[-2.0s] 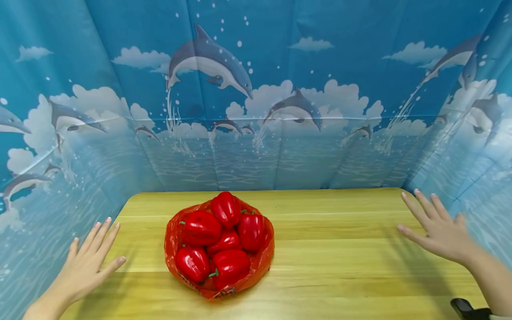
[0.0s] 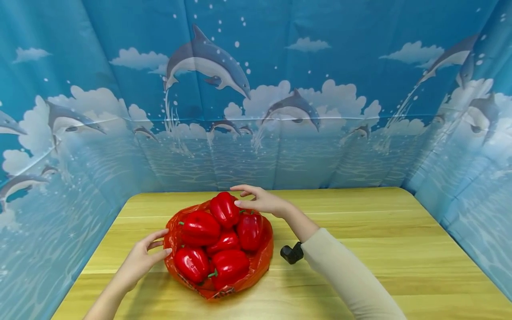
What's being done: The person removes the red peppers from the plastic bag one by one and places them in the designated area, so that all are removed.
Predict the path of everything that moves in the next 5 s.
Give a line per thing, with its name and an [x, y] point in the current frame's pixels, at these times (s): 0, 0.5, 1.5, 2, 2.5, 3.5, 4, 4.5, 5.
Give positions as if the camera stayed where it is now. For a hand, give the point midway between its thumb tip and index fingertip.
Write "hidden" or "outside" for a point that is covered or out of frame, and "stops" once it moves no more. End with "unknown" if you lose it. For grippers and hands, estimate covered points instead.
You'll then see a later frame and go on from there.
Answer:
red bell pepper: [226, 210] [224, 211] [223, 211] [221, 210] [223, 207] [252, 193] [275, 192] [289, 201] [295, 208]
right hand: [242, 197] [233, 199] [232, 199] [227, 198] [230, 195] [263, 183] [286, 182] [300, 192] [306, 200]

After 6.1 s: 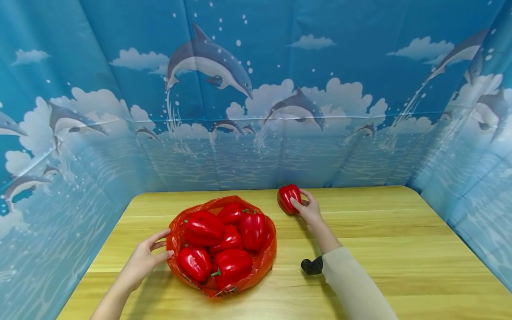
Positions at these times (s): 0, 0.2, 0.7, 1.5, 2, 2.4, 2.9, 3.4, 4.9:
right hand: [303, 193] [302, 194] [306, 196] [307, 196] [287, 200] [261, 204] [228, 213] [213, 218] [218, 219]

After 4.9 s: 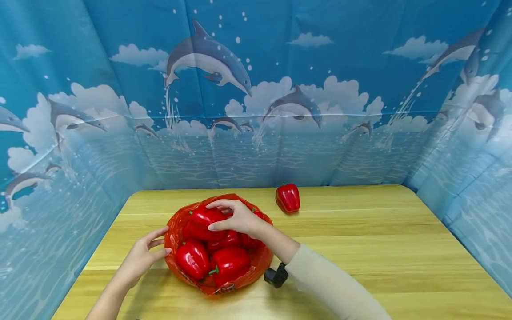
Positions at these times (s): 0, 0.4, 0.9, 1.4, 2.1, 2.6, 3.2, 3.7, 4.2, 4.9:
red bell pepper: [208, 223] [219, 216] [236, 209] [250, 203] [277, 194] [292, 194] [310, 196] [317, 196] [318, 199] [313, 198]
right hand: [216, 216] [228, 209] [249, 202] [263, 196] [289, 188] [306, 187] [323, 189] [330, 189] [331, 192] [323, 191]

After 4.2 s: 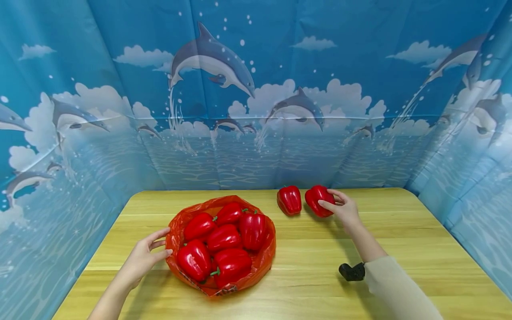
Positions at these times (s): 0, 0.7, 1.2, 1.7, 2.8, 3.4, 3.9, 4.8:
right hand: [332, 194] [324, 193] [321, 191] [320, 190] [313, 201] [287, 222] [275, 226] [264, 229]

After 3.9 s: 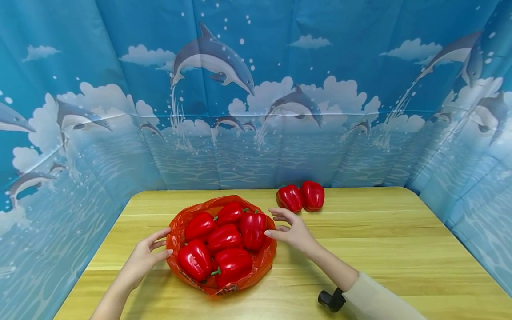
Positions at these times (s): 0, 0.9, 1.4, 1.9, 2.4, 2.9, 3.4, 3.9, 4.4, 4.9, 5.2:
red bell pepper: [254, 229] [254, 232] [254, 232] [254, 232] [255, 229] [259, 221] [272, 215] [283, 212] [299, 210] [319, 211] [331, 211]
right hand: [275, 221] [265, 224] [264, 226] [264, 225] [265, 221] [272, 213] [284, 207] [295, 206] [312, 204] [332, 203] [344, 203]

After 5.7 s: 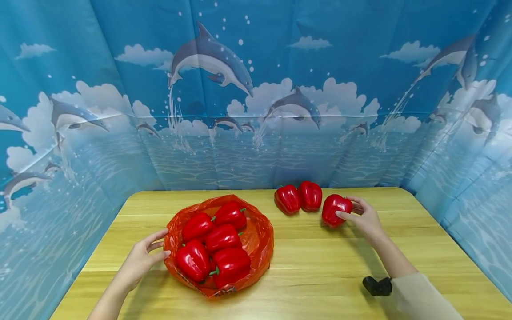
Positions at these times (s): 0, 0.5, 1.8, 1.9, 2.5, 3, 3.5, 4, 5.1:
red bell pepper: [336, 210] [338, 207] [336, 197] stops
right hand: [350, 203] [353, 200] [351, 189] [351, 189] [359, 186] [350, 187] [316, 204] [277, 222] [247, 255]

